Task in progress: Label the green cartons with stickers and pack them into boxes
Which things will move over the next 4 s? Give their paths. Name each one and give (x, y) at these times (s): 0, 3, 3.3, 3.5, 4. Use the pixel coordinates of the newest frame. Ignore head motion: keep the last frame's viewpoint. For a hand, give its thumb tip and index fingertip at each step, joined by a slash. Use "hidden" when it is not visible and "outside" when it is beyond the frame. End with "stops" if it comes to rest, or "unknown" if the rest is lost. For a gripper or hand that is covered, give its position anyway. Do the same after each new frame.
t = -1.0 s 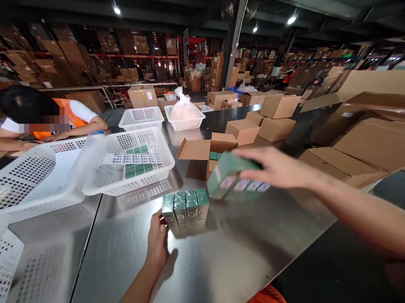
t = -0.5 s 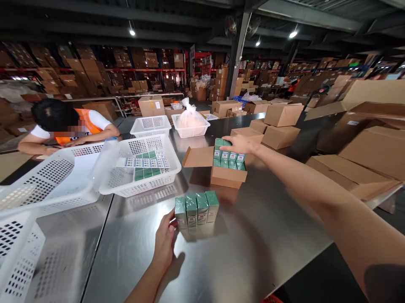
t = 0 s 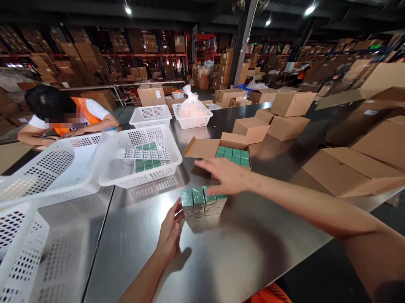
brown cardboard packing box: (231, 157) (225, 196) (228, 196) (226, 195) (235, 196)
right hand: (205, 188)/(198, 159) (263, 178)/(240, 181) (253, 188)/(237, 177) (233, 184)/(226, 164) (249, 200)/(244, 195)

